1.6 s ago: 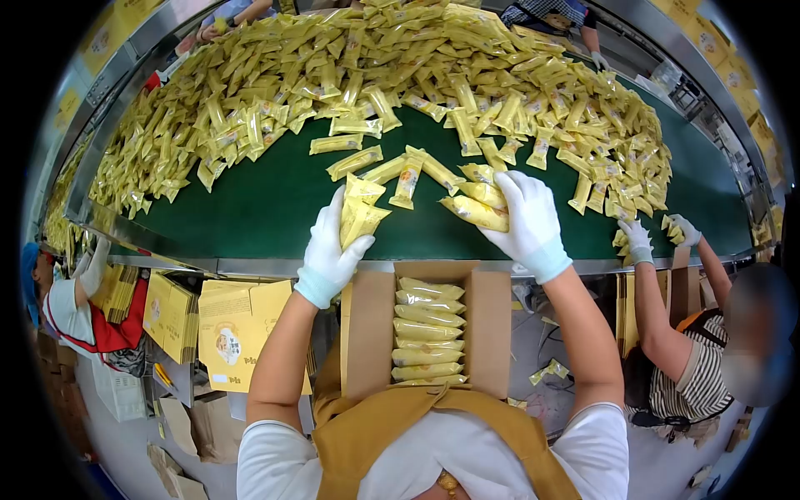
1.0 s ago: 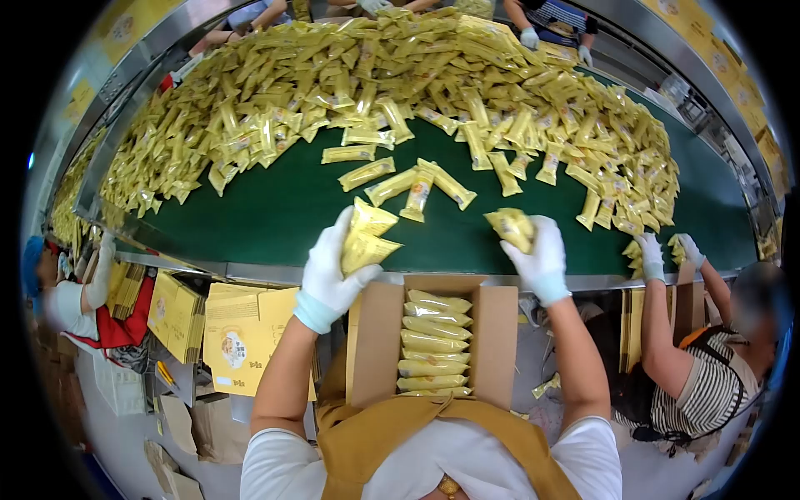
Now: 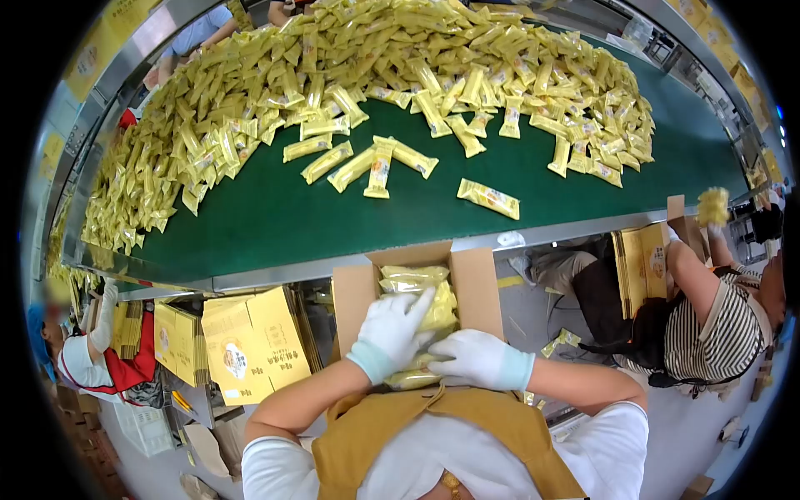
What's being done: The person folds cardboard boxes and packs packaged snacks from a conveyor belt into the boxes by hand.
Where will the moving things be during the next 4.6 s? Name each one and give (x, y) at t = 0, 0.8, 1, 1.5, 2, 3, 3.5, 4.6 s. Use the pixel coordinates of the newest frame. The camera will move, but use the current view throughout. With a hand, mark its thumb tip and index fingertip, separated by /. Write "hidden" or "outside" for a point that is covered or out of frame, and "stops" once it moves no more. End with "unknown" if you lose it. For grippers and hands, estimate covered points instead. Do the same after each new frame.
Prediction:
yellow cardboard box: (418, 319) (416, 323) (418, 342) (417, 263) (373, 183) outside outside outside
bunch of yellow snack packets: (432, 306) (421, 312) (417, 321) (417, 321) (417, 321) hidden hidden hidden
bunch of yellow snack packets: (416, 371) (439, 361) (439, 361) (439, 361) (439, 361) hidden hidden hidden
heap of yellow snack packets: hidden hidden hidden hidden (352, 74) (391, 122) (420, 42) (420, 42)
left hand: (425, 334)/(430, 286) (445, 375)/(432, 311) (370, 335)/(358, 291) (390, 313)/(378, 279) (342, 254)/(321, 218) outside (367, 315)/(338, 301) (293, 203)/(280, 190)
right hand: (446, 380)/(438, 369) (434, 267)/(453, 257) (444, 276)/(449, 269) (486, 226)/(496, 233) (487, 182)/(483, 177) outside (513, 270)/(509, 275) (527, 181)/(532, 168)

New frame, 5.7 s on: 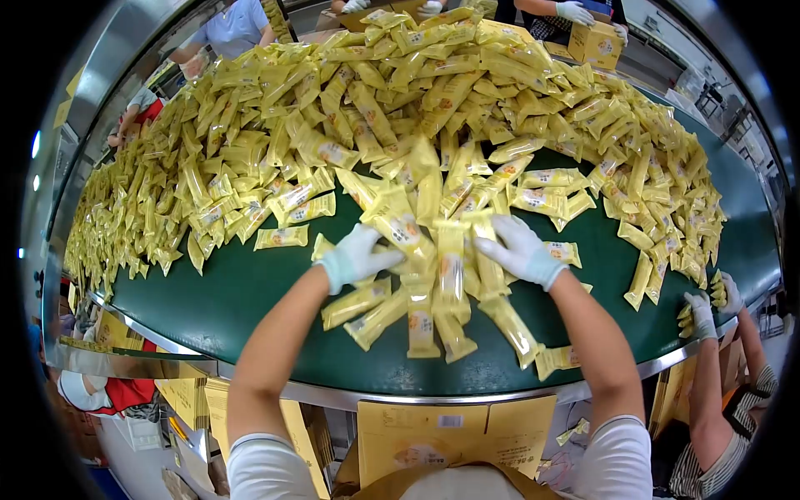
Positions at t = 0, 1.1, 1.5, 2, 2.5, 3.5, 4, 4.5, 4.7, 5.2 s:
yellow cardboard box: (452, 440) (452, 440) (452, 440) (449, 438) (506, 490) outside outside (477, 478) (475, 448) (472, 471)
left hand: (399, 253)/(400, 219) (408, 222)/(403, 184) (453, 415)/(465, 383) (364, 433)/(326, 411) outside outside outside outside outside/(437, 487) (422, 458)/(418, 450)
right hand: (478, 246)/(483, 222) (521, 240)/(526, 213) (510, 362)/(547, 333) (560, 423)/(579, 413) (636, 486)/(640, 438) outside outside (519, 483)/(547, 430) (576, 414)/(564, 397) outside/(543, 472)

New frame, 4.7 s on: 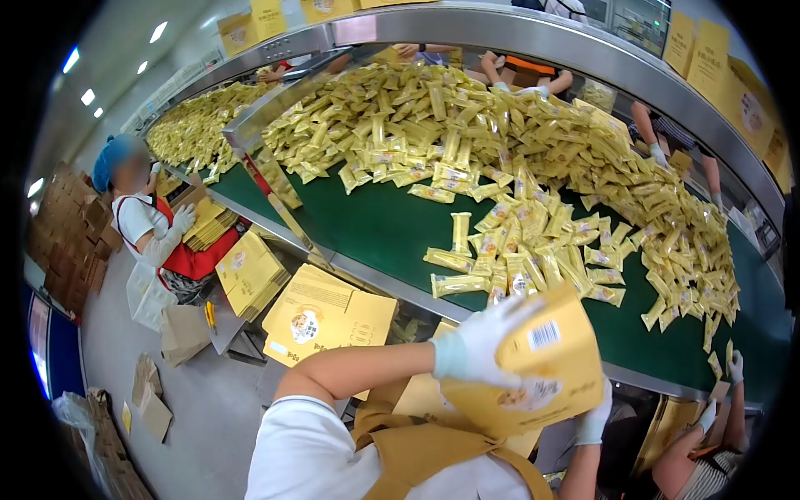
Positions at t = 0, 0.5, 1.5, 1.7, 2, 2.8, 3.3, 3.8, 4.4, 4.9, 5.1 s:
yellow cardboard box: (525, 365) (513, 393) (500, 381) stops
bunch of yellow snack packets: hidden hidden hidden hidden hidden (517, 301) (486, 269) (469, 267) (464, 285) (466, 266) (468, 269)
bunch of yellow snack packets: hidden hidden hidden hidden hidden (609, 325) (610, 300) (566, 314) (588, 289) (572, 313) (577, 318)
left hand: (514, 376)/(539, 298) (472, 380)/(466, 380) (511, 307)/(504, 265) (511, 297)/(516, 249) (489, 302)/(511, 279) (509, 314)/(527, 319) (480, 278)/(486, 254) (459, 281)/(472, 253) (456, 308)/(462, 265) (457, 287)/(464, 248) (462, 292)/(472, 242)
right hand: (594, 380)/(587, 369) (545, 401)/(581, 363) (542, 321)/(570, 281) (536, 312)/(552, 264) (564, 317)/(569, 277) (611, 340)/(624, 322) (606, 321)/(618, 307) (571, 326)/(577, 308) (578, 304)/(596, 290) (565, 334)/(582, 310) (573, 335)/(592, 308)

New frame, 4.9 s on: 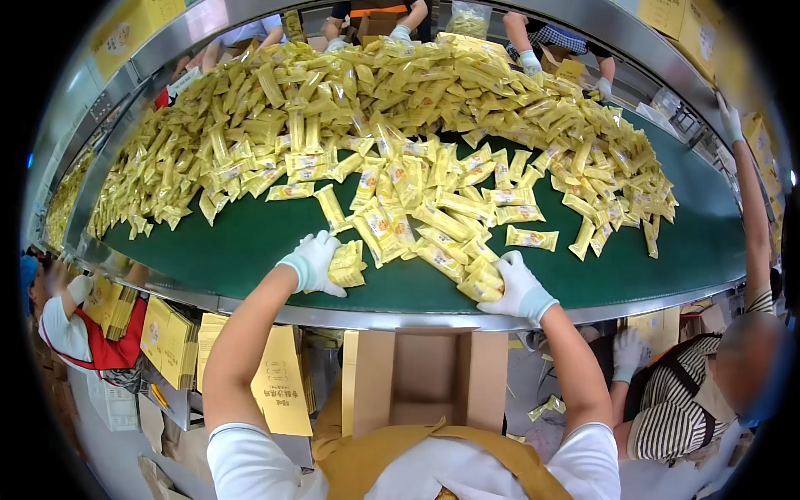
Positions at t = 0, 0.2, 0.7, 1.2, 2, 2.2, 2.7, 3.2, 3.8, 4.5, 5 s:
bunch of yellow snack packets: (346, 264) (349, 268) (351, 269) (329, 311) (440, 365) (437, 362) (427, 358) stops
bunch of yellow snack packets: (484, 278) (490, 283) (487, 276) (464, 367) (408, 414) (407, 414) (425, 402) stops
bunch of yellow snack packets: hidden hidden hidden hidden hidden hidden (393, 225) (391, 268) (388, 274) (374, 242) (374, 262)
bunch of yellow snack packets: hidden hidden hidden hidden hidden hidden (441, 249) (461, 264) (471, 270) (456, 284) (465, 239)
left hand: (342, 294)/(337, 245) (349, 297)/(341, 238) (358, 297)/(336, 239) (295, 321)/(348, 268) (433, 373)/(447, 336) (434, 379)/(446, 339) (417, 237)/(389, 210) (383, 296)/(399, 261) (398, 300)/(394, 270) (368, 261)/(359, 245) (365, 282)/(362, 258)
right hand: (482, 305)/(495, 269) (492, 303)/(506, 266) (485, 304)/(501, 251) (475, 399)/(470, 327) (421, 431)/(411, 391) (422, 420)/(423, 403) (437, 269)/(446, 236) (467, 297)/(463, 260) (478, 293)/(479, 270) (464, 301)/(468, 282) (475, 253)/(482, 244)

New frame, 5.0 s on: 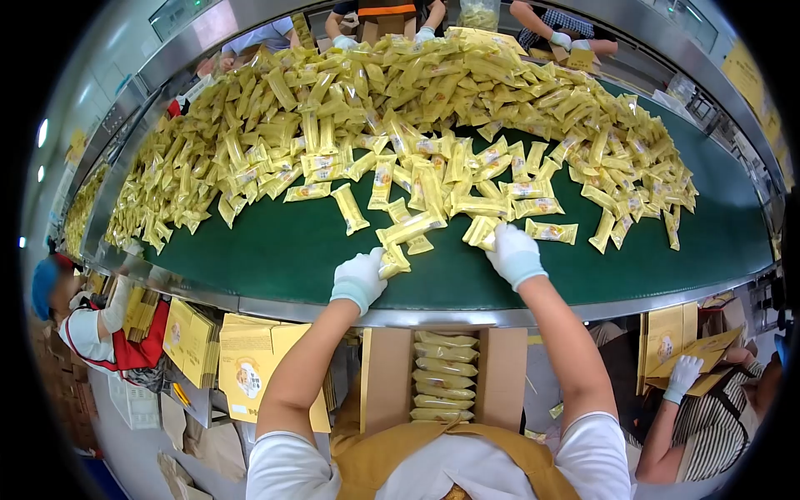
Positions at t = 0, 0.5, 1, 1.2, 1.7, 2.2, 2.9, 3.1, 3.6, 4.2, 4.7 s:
bunch of yellow snack packets: (391, 260) (382, 279) (413, 239) (426, 239) (408, 279) (406, 286) (287, 356) (291, 355) (431, 372) (357, 286) (348, 284)
bunch of yellow snack packets: (482, 234) (480, 265) (541, 245) (542, 247) (507, 278) (495, 280) (505, 269) (499, 275) (513, 280) stops
yellow snack packet: hidden hidden hidden hidden hidden (410, 263) (272, 333) (294, 325) (492, 347) (573, 450) hidden
left hand: (383, 280)/(379, 255) (392, 308)/(371, 254) (418, 274)/(401, 218) (423, 271)/(415, 224) (402, 310)/(401, 265) (401, 315)/(401, 267) (322, 380)/(271, 342) (304, 381)/(311, 334) (431, 422)/(462, 376) (359, 284)/(384, 250) (359, 292)/(361, 245)
right hand: (492, 248)/(499, 239) (483, 292)/(498, 241) (545, 277)/(551, 237) (540, 279)/(548, 235) (510, 309)/(518, 271) (499, 310)/(506, 272) (503, 302)/(505, 254) (497, 306)/(507, 255) (477, 386)/(470, 324) (591, 443)/(584, 443) (581, 458)/(582, 461)

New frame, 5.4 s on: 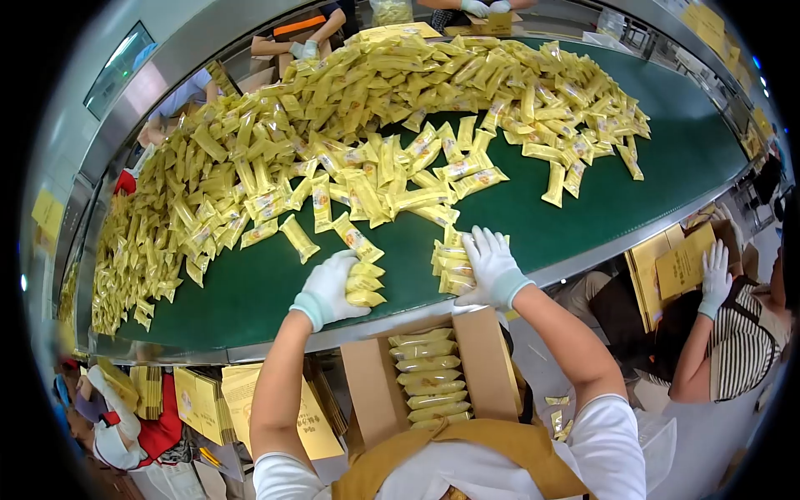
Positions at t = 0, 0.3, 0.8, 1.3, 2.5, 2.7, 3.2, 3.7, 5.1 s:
bunch of yellow snack packets: (364, 282) (359, 261) (364, 272) (371, 286) (383, 277) (340, 276) (429, 369) (434, 353) (424, 355)
bunch of yellow snack packets: (454, 264) (450, 260) (427, 257) (421, 272) (431, 270) (456, 245) (416, 423) (422, 416) (432, 395)
yellow snack packet: (299, 237) (299, 237) (299, 237) (299, 237) (299, 237) (299, 237) (299, 237) (299, 237) (330, 279)
bunch of yellow snack packets: hidden hidden hidden hidden hidden hidden hidden (422, 213) (440, 242)
left hand: (366, 309)/(358, 261) (343, 286)/(359, 243) (357, 303)/(354, 260) (377, 317)/(363, 275) (393, 304)/(362, 247) (353, 289)/(322, 257) (436, 407)/(412, 319) (433, 386)/(435, 331) (332, 294)/(314, 272)
right hand: (462, 297)/(469, 234) (463, 291)/(466, 226) (442, 277)/(420, 229) (437, 293)/(415, 246) (440, 295)/(432, 236) (452, 279)/(465, 210) (426, 425)/(397, 398) (439, 412)/(425, 399) (447, 263)/(460, 243)

